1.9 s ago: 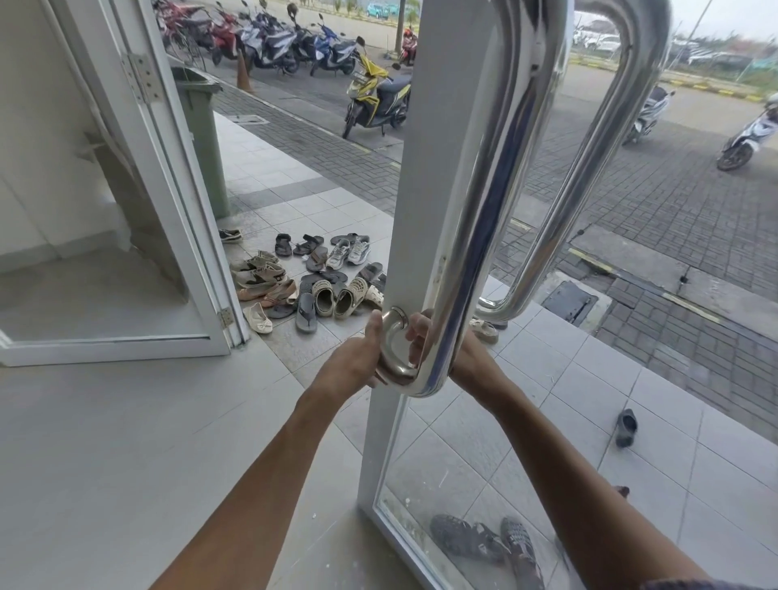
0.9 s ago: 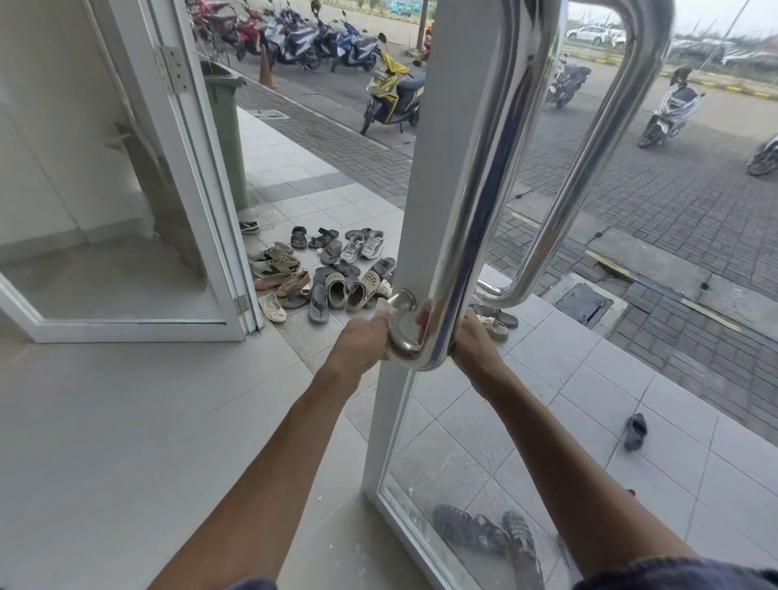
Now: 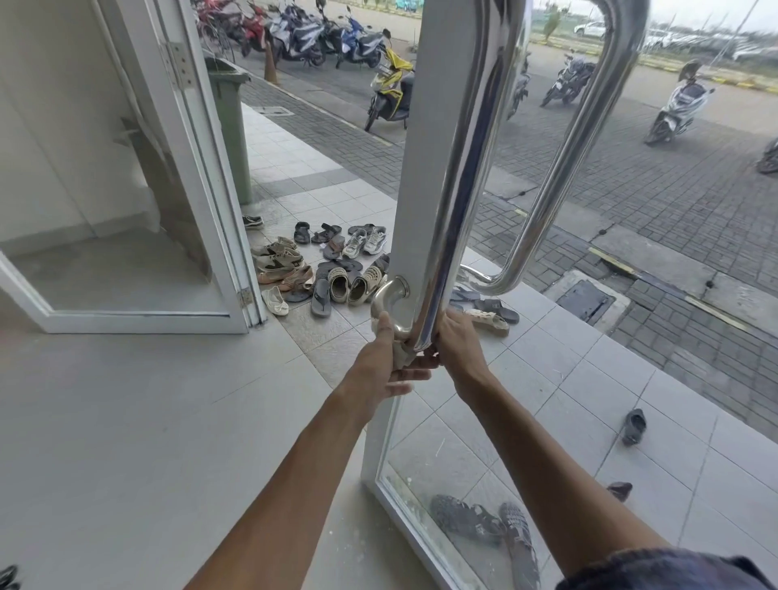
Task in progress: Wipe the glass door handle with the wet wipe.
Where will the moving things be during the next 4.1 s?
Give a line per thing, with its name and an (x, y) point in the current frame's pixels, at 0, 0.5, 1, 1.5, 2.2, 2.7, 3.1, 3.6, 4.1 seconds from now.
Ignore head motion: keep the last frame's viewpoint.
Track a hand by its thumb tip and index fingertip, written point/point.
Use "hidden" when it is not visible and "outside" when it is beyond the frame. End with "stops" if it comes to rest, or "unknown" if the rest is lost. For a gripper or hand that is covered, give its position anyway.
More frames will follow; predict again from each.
white wet wipe: (402, 354) (430, 354) (408, 355) (423, 340) (446, 314) (473, 231) (465, 231) (456, 247) (449, 267)
left hand: (382, 314)/(429, 348) (396, 318)/(458, 342) (380, 326)/(415, 347) (364, 300)/(388, 309) (384, 290)/(403, 295) (426, 228)/(473, 243) (425, 232)/(475, 228) (417, 250)/(462, 242) (414, 250)/(458, 242)
right hand: (429, 311)/(421, 335) (444, 330)/(436, 352) (436, 340)/(429, 350) (411, 293)/(382, 306) (442, 290)/(416, 309) (479, 226)/(479, 212) (467, 246)/(475, 223) (466, 255)/(471, 241) (458, 268)/(466, 259)

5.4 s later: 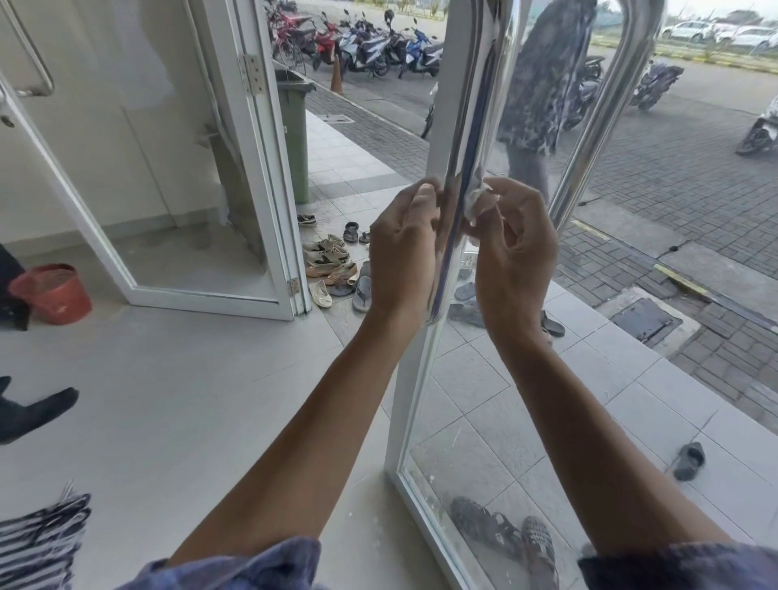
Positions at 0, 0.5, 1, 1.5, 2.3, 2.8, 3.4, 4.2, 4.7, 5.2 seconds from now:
white wet wipe: (475, 199) (478, 177) (500, 141) (517, 1) outside outside outside outside outside (477, 12)
left hand: (425, 190)/(457, 185) (431, 159)/(470, 149) (451, 115)/(457, 96) (458, 41)/(461, 16) outside outside outside outside outside (411, 10)/outside
right hand: (485, 197)/(484, 190) (495, 178)/(493, 169) (502, 150)/(489, 132) (533, 16)/outside outside outside outside outside outside outside

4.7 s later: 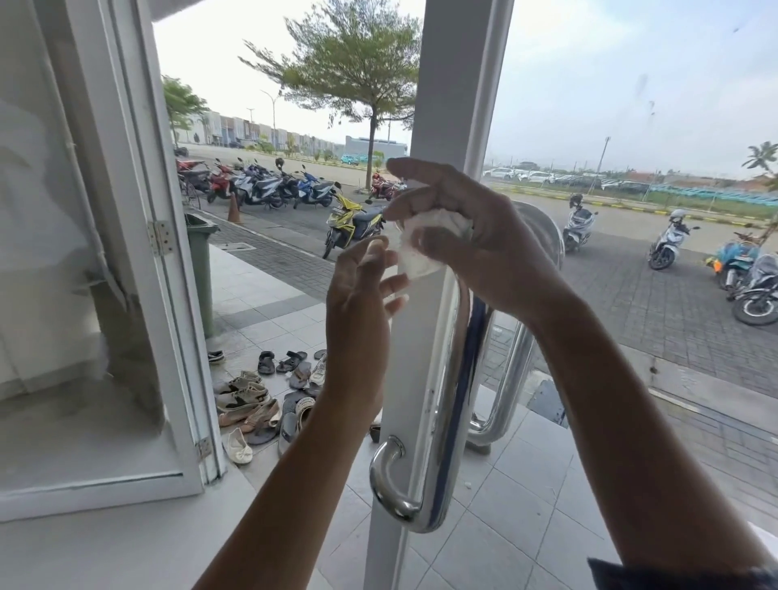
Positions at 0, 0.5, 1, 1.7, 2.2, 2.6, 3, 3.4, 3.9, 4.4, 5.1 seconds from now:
white wet wipe: (425, 241) (457, 277) (452, 240) (445, 190) (440, 161) (432, 161) (427, 181) (432, 175) (436, 173) (397, 205) (407, 211)
left hand: (379, 244)/(394, 239) (405, 281)/(420, 270) (403, 276)/(416, 262) (416, 217)/(409, 198) (427, 150)/(434, 185) (409, 142)/(410, 167) (375, 176)/(402, 152) (398, 176)/(380, 175) (428, 140)/(422, 141) (367, 173)/(374, 156) (410, 190)/(423, 236)
right hand: (417, 236)/(397, 170) (438, 264)/(443, 222) (445, 201)/(417, 211) (467, 192)/(474, 167) (477, 166)/(480, 144) (491, 178)/(473, 157) (493, 183)/(459, 162) (505, 169)/(474, 150) (463, 140)/(461, 181) (462, 188)/(452, 189) (445, 159)/(435, 219)

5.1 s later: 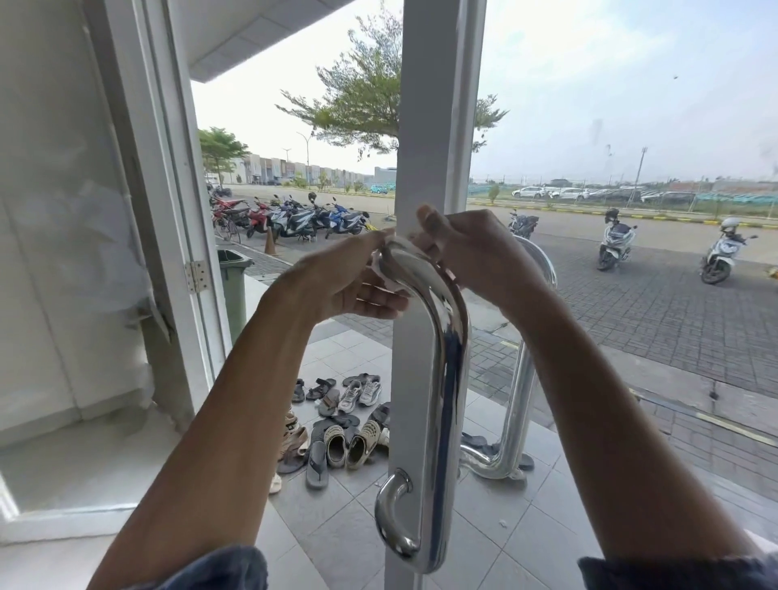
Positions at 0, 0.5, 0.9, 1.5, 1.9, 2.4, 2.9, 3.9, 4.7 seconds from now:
white wet wipe: (391, 253) (412, 239) (409, 238) (398, 298) (398, 292) (406, 242) (420, 246) (422, 251) (458, 335)
left hand: (395, 233)/(410, 275) (412, 240)/(425, 259) (416, 242)/(428, 256) (405, 232)/(428, 286) (404, 231)/(411, 283) (413, 239)/(425, 252) (423, 244)/(424, 252) (419, 252)/(428, 256) (496, 330)/(496, 356)
right hand: (421, 205)/(417, 259) (456, 197)/(433, 227) (448, 205)/(432, 223) (423, 225)/(438, 276) (430, 209)/(428, 259) (459, 230)/(438, 217) (458, 245)/(440, 229) (469, 254)/(455, 234) (488, 292)/(483, 306)

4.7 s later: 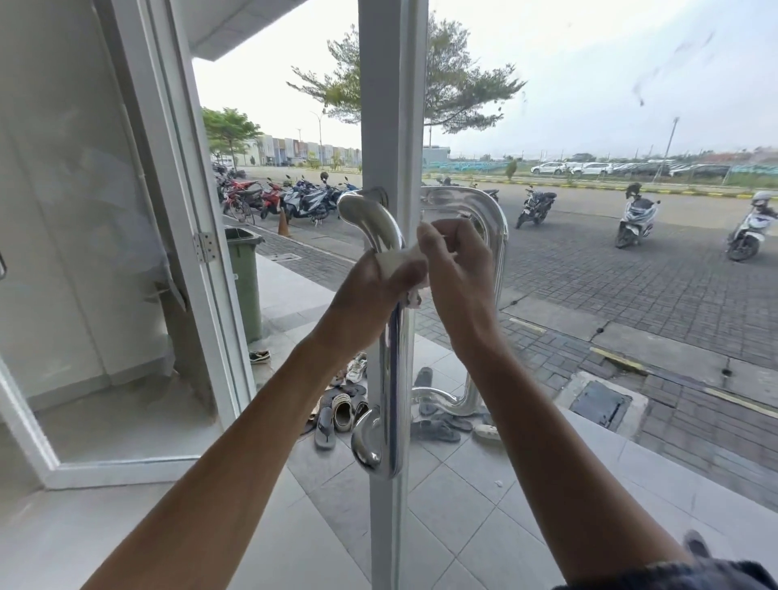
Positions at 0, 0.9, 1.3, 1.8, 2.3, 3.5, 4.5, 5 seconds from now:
white wet wipe: (400, 265) (400, 244) (401, 278) (388, 308) (393, 333) (395, 391) (384, 466) (388, 464)
left hand: (430, 259)/(430, 282) (406, 220)/(412, 240) (401, 262)/(413, 265) (340, 284)/(390, 274) (324, 312)/(359, 300) (330, 375)/(366, 370) (366, 457)/(400, 491) (358, 445)/(411, 465)
right hand: (426, 229)/(422, 241) (437, 264)/(419, 260) (429, 279)/(418, 262) (369, 312)/(374, 315) (364, 333)/(369, 354) (368, 390)/(381, 385) (386, 465)/(375, 460) (424, 430)/(388, 444)

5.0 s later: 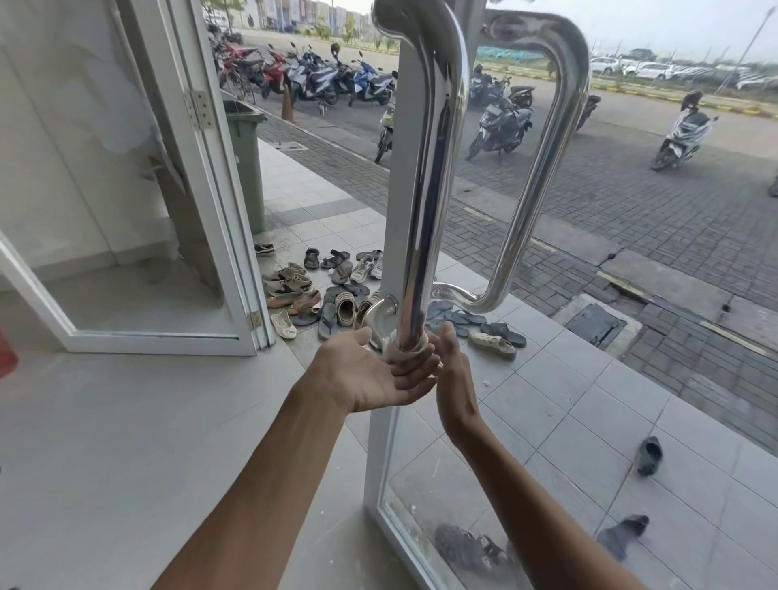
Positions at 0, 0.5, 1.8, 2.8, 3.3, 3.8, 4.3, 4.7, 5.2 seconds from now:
white wet wipe: (402, 350) (394, 346) (381, 293) (379, 306) (383, 304) (381, 320) (371, 334) (397, 368) (346, 394)
left hand: (372, 329)/(426, 354) (404, 331)/(415, 331) (393, 292)/(391, 311) (389, 308)/(386, 341) (379, 292)/(400, 309) (387, 317)/(392, 327) (383, 323)/(414, 362) (384, 337)/(421, 366) (352, 386)/(350, 386)
right hand: (445, 320)/(402, 332) (442, 306)/(410, 314) (443, 298)/(402, 298) (426, 322)/(389, 320) (452, 323)/(412, 332) (437, 336)/(398, 340) (431, 363)/(405, 384) (430, 372)/(406, 395) (357, 407)/(347, 399)

